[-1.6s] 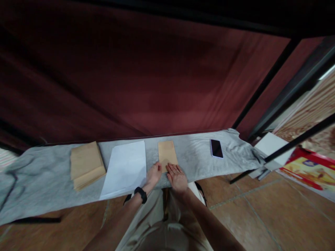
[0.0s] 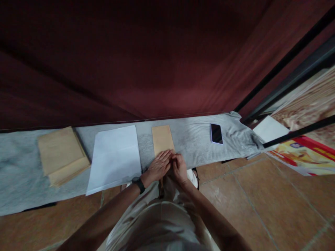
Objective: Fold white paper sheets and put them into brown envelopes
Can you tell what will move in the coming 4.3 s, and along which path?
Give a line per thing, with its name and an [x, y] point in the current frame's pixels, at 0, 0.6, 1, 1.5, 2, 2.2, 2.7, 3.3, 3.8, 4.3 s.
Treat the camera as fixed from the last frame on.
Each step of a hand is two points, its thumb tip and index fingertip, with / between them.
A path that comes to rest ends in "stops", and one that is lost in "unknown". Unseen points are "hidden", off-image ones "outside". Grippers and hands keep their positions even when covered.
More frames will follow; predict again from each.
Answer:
left hand: [170, 164]/[173, 155] [168, 171]/[170, 161] [169, 172]/[169, 160] [165, 164]/[169, 156] [171, 146]/[172, 137] [172, 143]/[172, 135] [171, 150]/[172, 141] [167, 173]/[168, 159] [168, 173]/[166, 159] [164, 173]/[163, 160]
right hand: [175, 161]/[171, 159] [163, 159]/[162, 150] [173, 164]/[174, 152] [170, 168]/[169, 156] [170, 167]/[169, 156] [170, 167]/[169, 156] [174, 165]/[170, 158] [170, 167]/[167, 158] [173, 167]/[170, 158] [166, 165]/[165, 156]

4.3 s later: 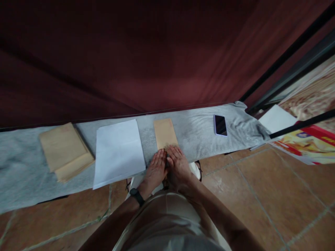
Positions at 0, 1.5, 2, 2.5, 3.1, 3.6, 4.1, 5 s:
left hand: [168, 167]/[166, 154] [169, 152]/[174, 151] [166, 162]/[168, 150] [168, 163]/[164, 150] [163, 162]/[162, 151] [170, 140]/[171, 132] [170, 133]/[172, 125] [169, 154]/[170, 144]

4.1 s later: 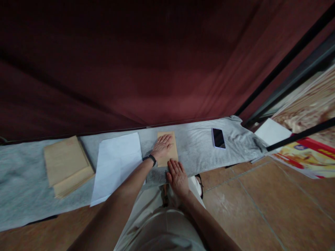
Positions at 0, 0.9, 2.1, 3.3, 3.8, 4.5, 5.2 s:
brown envelope: [167, 149] [168, 148] [168, 147] [174, 148] [181, 146] [200, 139] [202, 138]
left hand: [171, 145]/[172, 138] [169, 167]/[171, 157] [161, 159]/[160, 153] [172, 164]/[170, 161] [175, 162]/[172, 159] [174, 163]/[172, 161] [174, 164]/[172, 162]
right hand: [168, 173]/[168, 163] [169, 174]/[167, 164] [169, 172]/[169, 161] [182, 163]/[185, 164] [191, 158]/[192, 160] [210, 149]/[212, 150] [212, 147]/[215, 149]

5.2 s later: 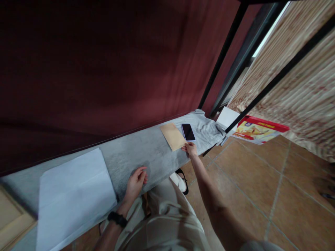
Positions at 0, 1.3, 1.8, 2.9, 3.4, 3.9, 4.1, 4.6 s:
white paper sheet: [76, 197] [76, 197] [76, 197] [73, 195] [111, 167] [140, 169] stops
left hand: [147, 171]/[147, 170] [116, 204]/[111, 192] [106, 211]/[98, 201] [107, 210]/[96, 200] [83, 213]/[71, 200] [125, 184]/[119, 175] [126, 183]/[119, 172] [122, 185]/[119, 173]
right hand: [183, 143]/[186, 144] [165, 162]/[162, 157] [120, 184]/[113, 183] [104, 180]/[102, 183] [137, 161]/[136, 160] [157, 159]/[158, 163] [157, 157]/[158, 161] [162, 163]/[157, 161]

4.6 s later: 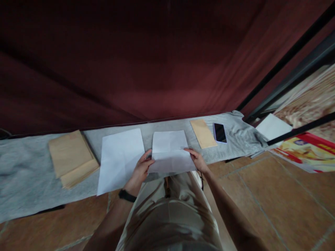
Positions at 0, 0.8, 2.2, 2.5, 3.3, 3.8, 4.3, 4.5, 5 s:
white paper sheet: [171, 151] [170, 153] [168, 142] stops
left hand: [154, 161]/[151, 151] [151, 173]/[164, 163] [154, 147]/[154, 150] [155, 149]/[154, 153] [154, 148]/[151, 144] [160, 153]/[165, 147] [169, 158]/[173, 150] stops
right hand: [189, 155]/[184, 151] [187, 164]/[180, 163] [184, 144]/[185, 147] stops

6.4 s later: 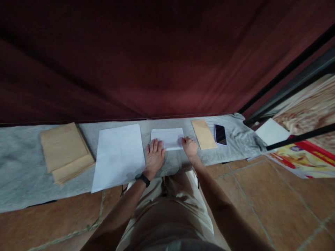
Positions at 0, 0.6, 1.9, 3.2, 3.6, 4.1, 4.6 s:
left hand: [163, 150]/[161, 142] [159, 148]/[157, 140] [165, 140]/[162, 133] [167, 139]/[165, 132] [164, 139]/[160, 131] stops
right hand: [184, 140]/[186, 142] [183, 137]/[185, 139] [171, 143]/[172, 136] [174, 137]/[177, 130] [174, 136]/[177, 130] [164, 139]/[165, 133] [176, 138]/[179, 131]

